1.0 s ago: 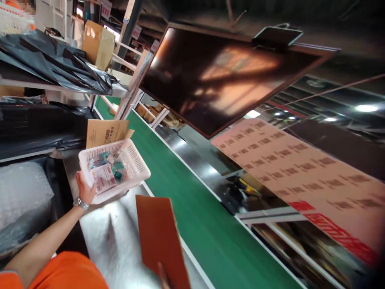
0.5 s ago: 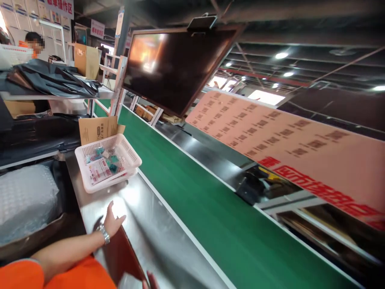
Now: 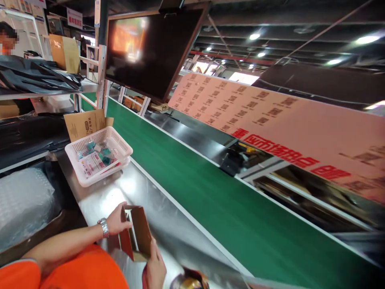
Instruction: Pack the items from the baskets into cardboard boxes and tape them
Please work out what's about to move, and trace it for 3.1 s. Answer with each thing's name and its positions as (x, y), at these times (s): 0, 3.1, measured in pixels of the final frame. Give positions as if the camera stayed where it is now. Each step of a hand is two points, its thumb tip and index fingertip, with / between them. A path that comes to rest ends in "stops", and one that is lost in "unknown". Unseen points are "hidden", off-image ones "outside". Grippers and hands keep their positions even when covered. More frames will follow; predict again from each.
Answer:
yellow tape dispenser: (190, 281) (132, 227)
right hand: (150, 236)/(147, 236) (136, 233)/(133, 225)

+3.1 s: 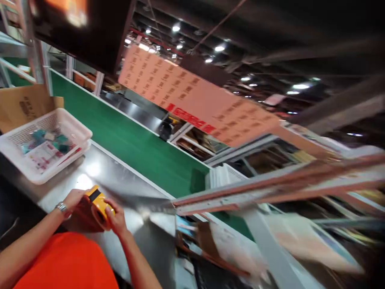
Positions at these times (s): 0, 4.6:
yellow tape dispenser: (100, 206) (120, 202)
right hand: (105, 208)/(101, 202) (97, 195)/(99, 192)

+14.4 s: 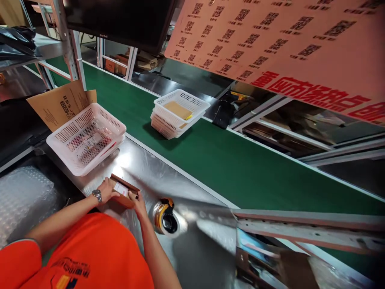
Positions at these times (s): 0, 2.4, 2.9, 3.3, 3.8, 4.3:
small brown cardboard box: (123, 191) (131, 209) (128, 210) (128, 209) (130, 208) (134, 213)
yellow tape dispenser: (165, 218) (144, 213) (146, 215) (143, 215) (142, 214) (151, 228)
left hand: (117, 195)/(114, 185) (142, 187)/(134, 198) (133, 180)/(130, 186) (132, 187)/(125, 192) (125, 195)/(127, 190) (133, 207)/(135, 200)
right hand: (130, 192)/(130, 191) (154, 218)/(149, 212) (142, 222)/(145, 210) (141, 220)/(143, 211) (140, 219)/(142, 209) (151, 237)/(151, 225)

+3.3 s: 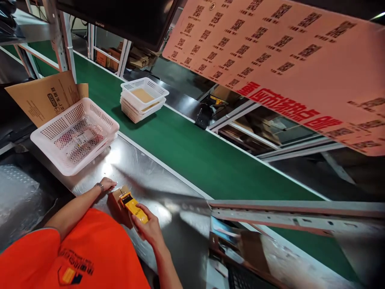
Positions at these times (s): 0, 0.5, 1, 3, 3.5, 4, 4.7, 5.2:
small brown cardboard box: (119, 206) (120, 204) (124, 208) (135, 195) (136, 196) (133, 194) stops
yellow tape dispenser: (134, 210) (133, 210) (142, 223) (166, 217) stops
white shipping label: hidden hidden hidden (90, 138) (90, 135) (111, 197) outside outside
left hand: (123, 183)/(116, 188) (116, 191)/(118, 186) (124, 203)/(126, 196) unknown
right hand: (132, 215)/(134, 207) (131, 215)/(133, 205) (142, 231)/(142, 219) (122, 206)/(137, 191) (132, 213)/(137, 191) (120, 210)/(128, 196) outside outside

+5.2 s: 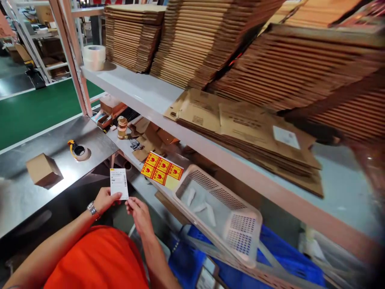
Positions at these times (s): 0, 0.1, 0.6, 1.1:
white shipping label: (119, 184) (119, 184) (121, 184) (122, 198)
left hand: (123, 193)/(121, 197) (125, 194)/(122, 198) (128, 195)/(123, 198) (126, 201)/(127, 205)

